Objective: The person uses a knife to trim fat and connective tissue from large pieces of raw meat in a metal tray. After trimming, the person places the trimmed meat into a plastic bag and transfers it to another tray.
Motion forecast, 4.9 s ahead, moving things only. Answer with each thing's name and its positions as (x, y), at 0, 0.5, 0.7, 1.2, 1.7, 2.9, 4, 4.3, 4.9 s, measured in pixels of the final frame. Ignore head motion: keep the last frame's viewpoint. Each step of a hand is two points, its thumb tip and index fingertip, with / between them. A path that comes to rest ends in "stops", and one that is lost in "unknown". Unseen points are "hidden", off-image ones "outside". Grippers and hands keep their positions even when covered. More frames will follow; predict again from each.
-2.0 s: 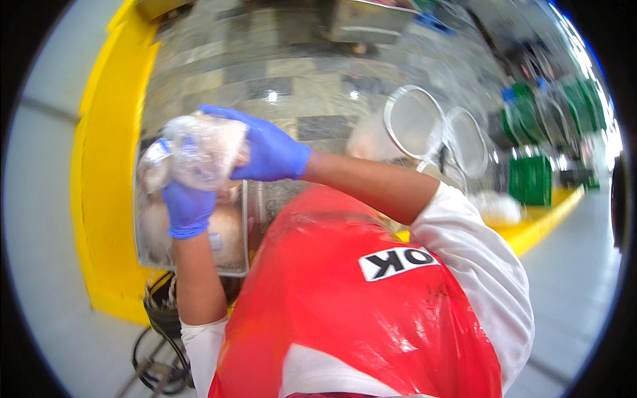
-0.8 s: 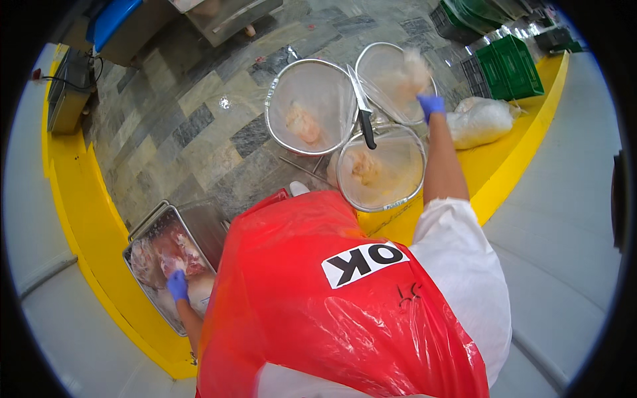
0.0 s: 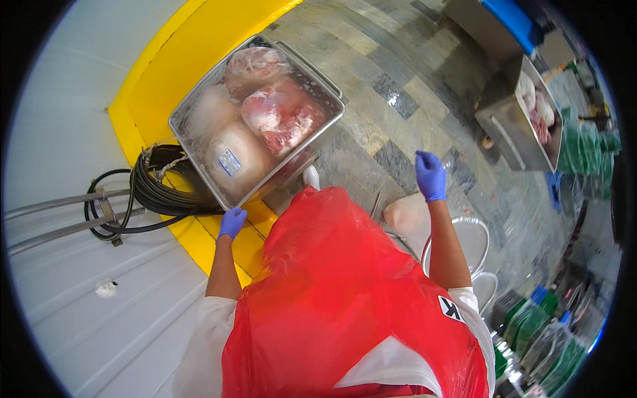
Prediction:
large unwrapped piece of raw meat: (282, 116) (282, 116) (282, 116) (282, 116) (287, 120) (258, 115) (261, 152) (269, 158) (264, 157)
left hand: (245, 212)/(244, 213) (237, 183)/(240, 186) (246, 166)/(249, 170) (248, 128)/(246, 130) (251, 111)/(259, 115) (215, 145)/(221, 141) (227, 177)/(232, 183) (231, 185)/(241, 185) (234, 180)/(234, 177)
right hand: (419, 159)/(419, 154) (343, 141)/(347, 140) (321, 124)/(330, 120) (332, 121)/(331, 133) (346, 130)/(345, 140) (300, 99)/(297, 111) (252, 109)/(259, 111) (261, 104)/(267, 117) (260, 102)/(261, 111)

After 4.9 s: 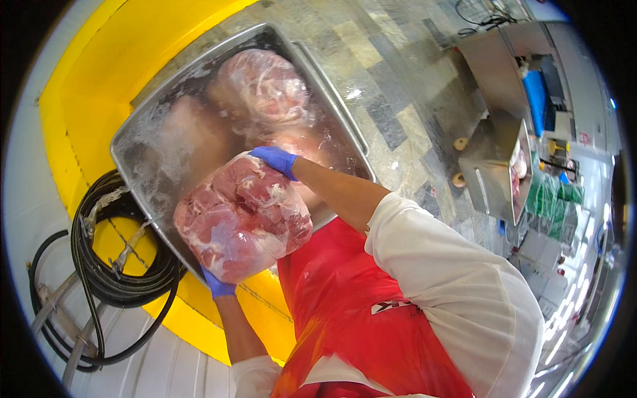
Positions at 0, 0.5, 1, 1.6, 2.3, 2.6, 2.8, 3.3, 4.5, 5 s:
large unwrapped piece of raw meat: (243, 217) (242, 215) (331, 210) (565, 214) (515, 217) stops
wheeled steel meat tub: (497, 171) (497, 171) (497, 171) (497, 171) (497, 171) (497, 171) (497, 171) (500, 172) (484, 207) (459, 217)
left hand: (207, 251)/(203, 240) (188, 246)/(197, 236) (316, 284)/(340, 268) (603, 249)/(596, 228) (319, 82)/(305, 84) (399, 100)/(386, 102) (449, 162)/(441, 149) (490, 194)/(501, 184) (451, 191)/(457, 186) (384, 204)/(383, 179)
right hand: (250, 152)/(246, 161) (292, 160)/(279, 166) (453, 249)/(437, 241) (572, 295)/(572, 291) (405, 296)/(395, 295) (456, 252)/(449, 253) (479, 226)/(477, 227) (493, 212)/(495, 213) (446, 227)/(448, 228) (409, 222)/(412, 216)

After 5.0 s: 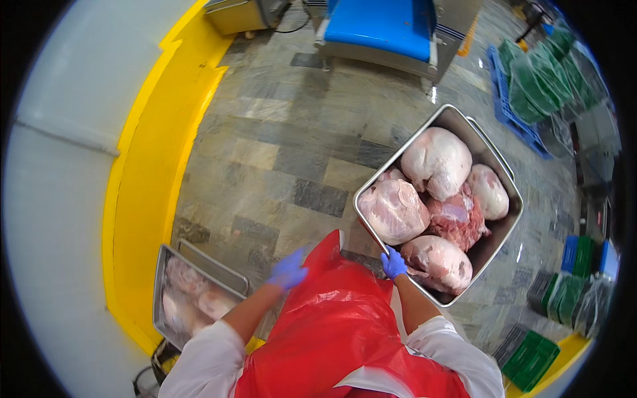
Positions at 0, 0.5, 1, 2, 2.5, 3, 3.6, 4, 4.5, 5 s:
wheeled steel meat tub: (439, 204) (440, 206) (431, 209) hidden hidden hidden (306, 245) stops
raw meat in loose clear plastic wrap: (185, 276) (185, 276) (185, 276) (220, 248) (214, 247) (223, 244) (207, 260) (221, 263) (218, 262) (209, 264)
left hand: (307, 270)/(299, 251) (289, 392)/(279, 392) (287, 387)/(286, 387) outside outside outside (266, 386)/(268, 384) (210, 291)/(199, 281) (170, 276)/(173, 275) (158, 306)/(160, 310)
right hand: (382, 253)/(388, 244) (380, 244)/(380, 239) (393, 247)/(392, 237) (230, 294)/(228, 283) (216, 265)/(212, 241) (240, 258)/(245, 255) (216, 288)/(221, 288) (250, 298)/(250, 298) (256, 281)/(258, 280) (221, 225)/(223, 223)

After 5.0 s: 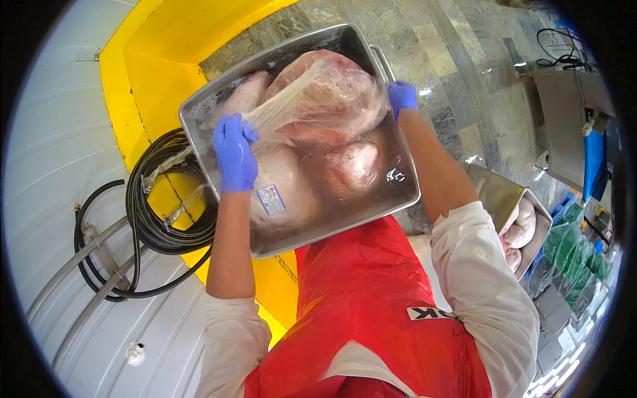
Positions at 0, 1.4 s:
raw meat in loose clear plastic wrap: (323, 98) (299, 140)
left hand: (238, 116)/(240, 126) (258, 215)/(258, 223)
right hand: (388, 84)/(387, 82) (408, 74)/(413, 72)

